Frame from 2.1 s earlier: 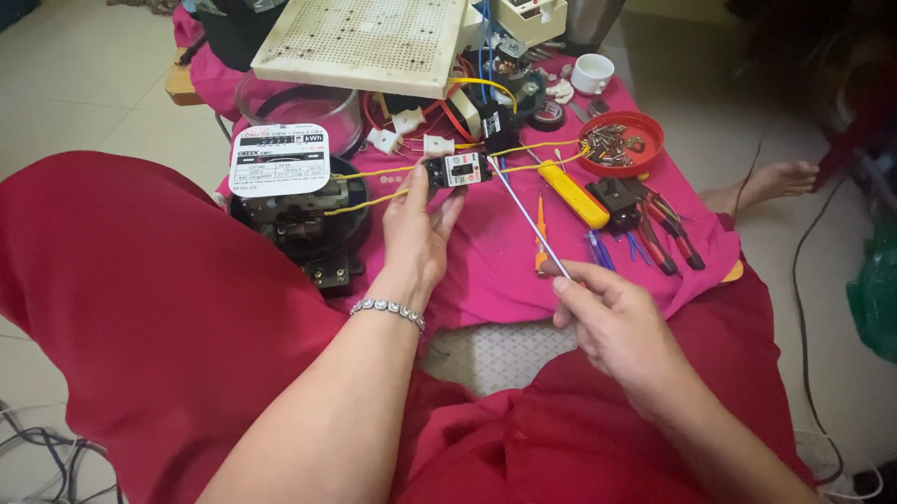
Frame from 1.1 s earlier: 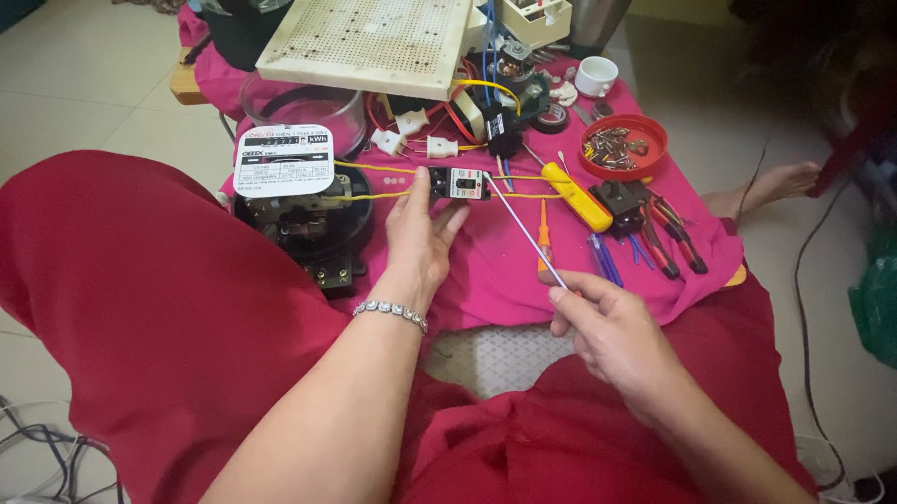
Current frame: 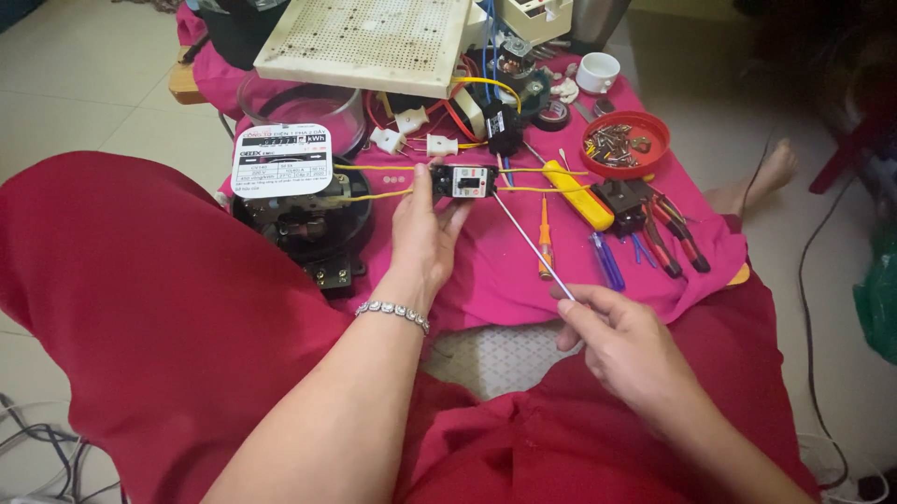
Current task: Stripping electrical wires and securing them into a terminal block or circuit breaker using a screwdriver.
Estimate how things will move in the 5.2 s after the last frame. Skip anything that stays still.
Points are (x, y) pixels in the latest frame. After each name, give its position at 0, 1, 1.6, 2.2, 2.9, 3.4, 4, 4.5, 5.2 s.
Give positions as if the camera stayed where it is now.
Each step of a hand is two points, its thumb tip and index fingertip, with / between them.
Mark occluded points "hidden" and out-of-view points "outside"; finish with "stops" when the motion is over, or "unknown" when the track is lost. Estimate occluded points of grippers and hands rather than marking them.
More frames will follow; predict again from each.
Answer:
circuit breaker with yellow wires: (464, 182) (480, 196) (500, 229) (492, 226) (493, 233) (520, 207) (509, 203) (562, 262) (567, 272)
long red-handled screwdriver: (552, 272) (611, 221) (562, 258) (550, 257) (544, 261) (575, 240) (587, 246) (612, 254) (610, 254)
left hand: (417, 169)/(440, 159) (437, 156)/(467, 178) (474, 170)/(494, 208) (462, 175)/(487, 210) (464, 183)/(491, 219) (503, 168)/(502, 186) (534, 238)/(496, 185) (554, 305)/(564, 241) (552, 314)/(572, 251)
right hand: (569, 309)/(555, 295) (601, 273)/(599, 261) (532, 305)/(550, 300) (547, 292)/(526, 297) (541, 298)/(526, 303) (554, 277)/(551, 271) (576, 264)/(565, 269) (596, 248)/(597, 265) (588, 252)/(592, 264)

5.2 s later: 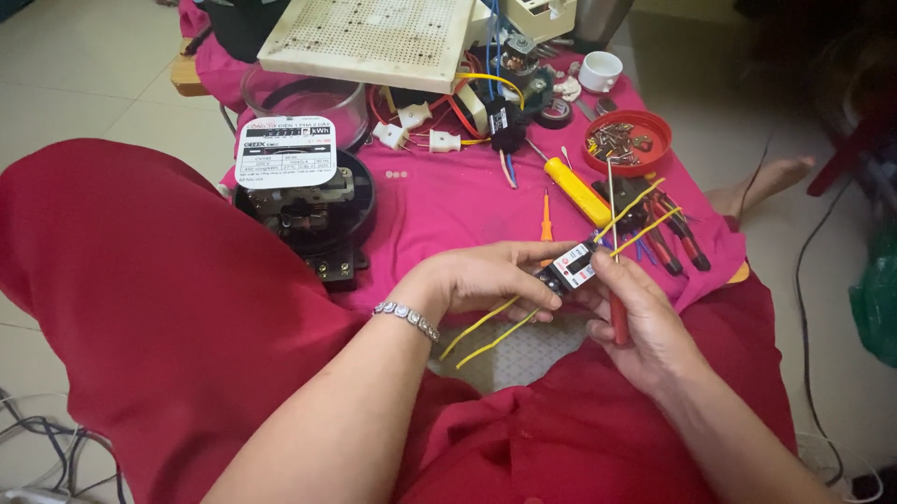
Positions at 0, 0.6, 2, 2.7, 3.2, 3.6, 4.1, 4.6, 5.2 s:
circuit breaker with yellow wires: (572, 267) (599, 254) (471, 93) (493, 131) (487, 116) (502, 114) stops
long red-handled screwdriver: (615, 249) (655, 242) (578, 215) (590, 217) (593, 217) (585, 218) (583, 221) (583, 228) (576, 220)
left hand: (556, 309)/(576, 246) (551, 290)/(555, 269) (458, 149)/(466, 151) (472, 190)/(453, 156) (463, 173)/(452, 172) (484, 172)/(470, 163) (485, 179)/(475, 160) (525, 250)/(523, 232) (548, 246)/(530, 229)
right hand: (593, 247)/(597, 259) (625, 226)/(636, 244) (563, 235)/(561, 222) (576, 233)/(572, 220) (577, 233)/(573, 220) (571, 236)/(565, 224) (567, 236)/(562, 225) (564, 241)/(563, 232) (558, 242)/(557, 229)

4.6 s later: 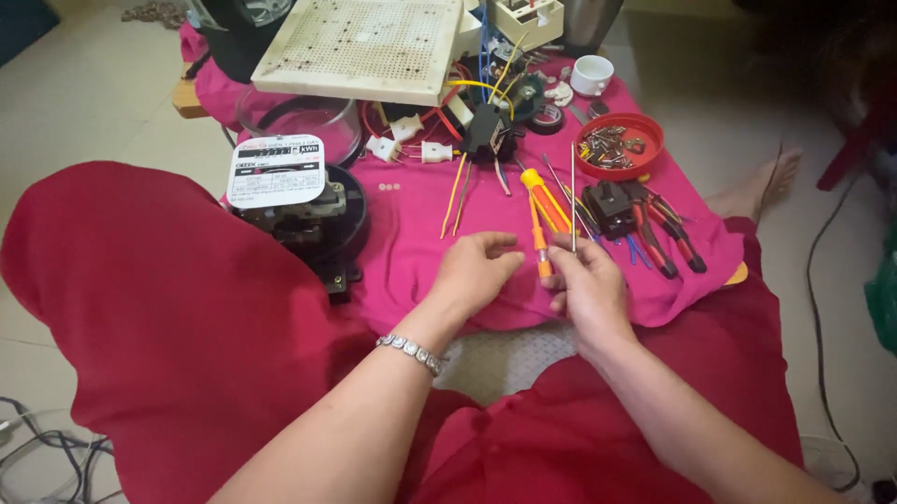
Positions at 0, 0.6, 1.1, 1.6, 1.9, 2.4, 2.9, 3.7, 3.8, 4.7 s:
long red-handled screwdriver: (573, 238) (566, 231) (559, 226) (592, 195) (622, 169) (623, 191) (605, 182) (537, 214) (530, 216) (559, 259)
black circuit breaker without wires: (610, 207) (610, 207) (610, 207) (610, 207) (608, 201) (606, 203) (567, 205) (522, 239) (516, 238) (478, 210)
small orange tester screwdriver: (540, 239) (537, 252) (533, 240) (575, 203) (582, 219) stops
left hand: (516, 262)/(515, 245) (537, 258)/(521, 241) (533, 250)/(524, 231) (532, 255)/(532, 237) (528, 254)/(529, 237) (529, 256)/(528, 240) (499, 221)/(491, 214) (486, 192)/(483, 208) (503, 198)/(495, 217) (463, 207)/(460, 192)
right hand: (555, 252)/(555, 243) (549, 253)/(549, 240) (537, 254)/(543, 237) (577, 231)/(589, 208) (598, 221)/(623, 203) (599, 219)/(627, 205) (587, 201)/(593, 204) (533, 247)/(542, 227) (528, 256)/(537, 223) (572, 290)/(570, 256)

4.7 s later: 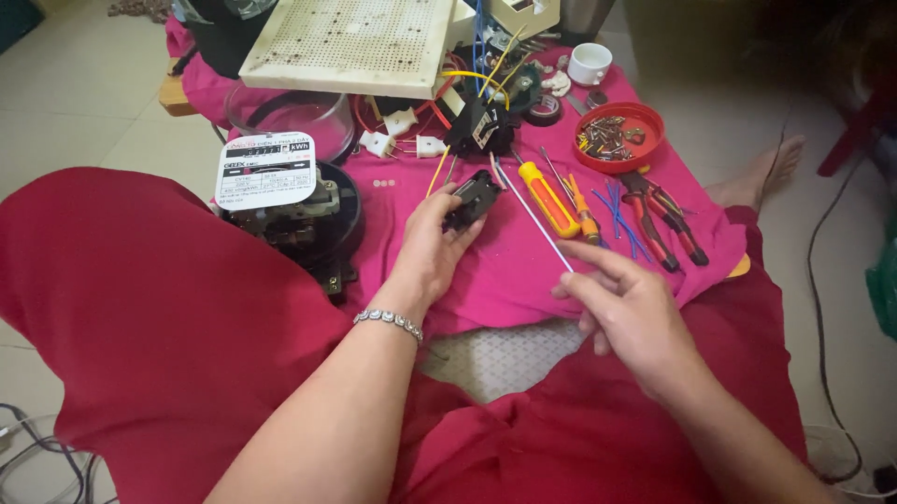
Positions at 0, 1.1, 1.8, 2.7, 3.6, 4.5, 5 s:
long red-handled screwdriver: (555, 249) (568, 279) (572, 292) (565, 279) (565, 272) stops
left hand: (457, 197)/(454, 182) (485, 196)/(464, 178) (495, 218)/(472, 184) (497, 215)/(471, 185) (487, 213)/(464, 184) stops
right hand: (568, 281)/(566, 246) (580, 276)/(556, 259) (585, 283)/(557, 269) (566, 300)/(555, 265) (576, 309)/(572, 271) stops

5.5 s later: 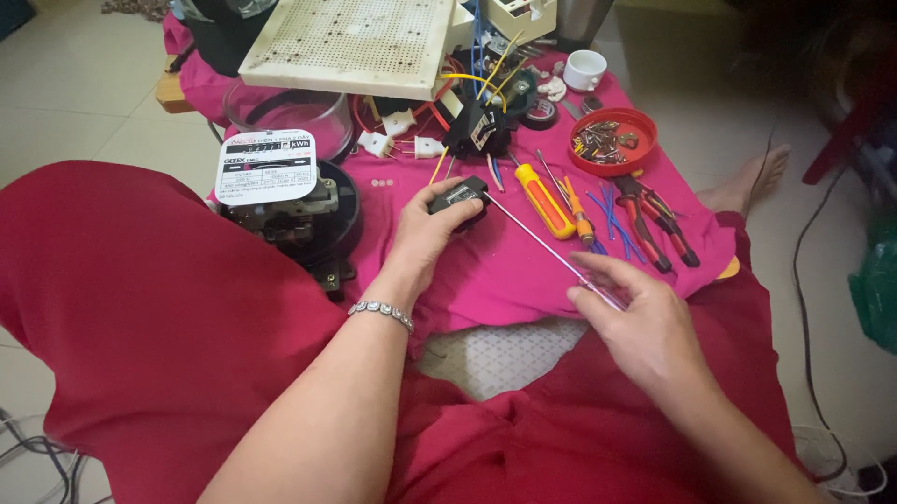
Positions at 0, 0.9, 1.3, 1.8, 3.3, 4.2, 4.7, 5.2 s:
long red-handled screwdriver: (568, 266) (565, 257) (562, 269) (558, 270) (561, 285) (568, 279) stops
left hand: (485, 205)/(461, 179) (467, 182)/(444, 180) (436, 172)/(431, 190) (461, 182)/(444, 182) (483, 204)/(460, 181) stops
right hand: (573, 300)/(573, 260) (583, 298)/(573, 252) (575, 301)/(566, 268) (575, 299)/(564, 271) (569, 304)/(561, 275) (579, 304)/(574, 281) (579, 308)/(575, 269) (581, 294)/(575, 272)

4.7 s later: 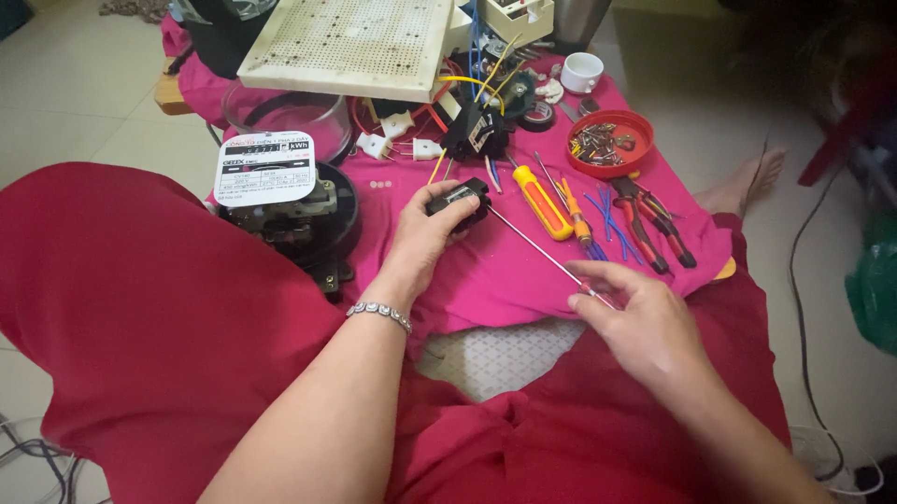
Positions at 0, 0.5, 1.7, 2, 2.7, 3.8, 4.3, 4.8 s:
long red-handled screwdriver: (570, 276) (570, 275) (571, 276) (570, 278) (585, 252) (505, 230) stops
black circuit breaker without wires: (458, 203) (459, 202) (459, 203) (458, 203) (458, 200) (463, 196) (483, 208) (482, 210)
left hand: (480, 200)/(456, 184) (480, 199)/(456, 184) (479, 198)/(457, 184) (479, 199)/(457, 184) (448, 172)/(447, 188) (482, 200)/(440, 188) (498, 211)/(464, 183) (495, 215)/(465, 186)
right hand: (577, 308)/(573, 270) (579, 295)/(573, 272) (571, 299)/(578, 267) (571, 309)/(574, 276) (594, 288)/(592, 254) (560, 236)/(563, 210) (592, 213)/(591, 209) (585, 214)/(583, 214)

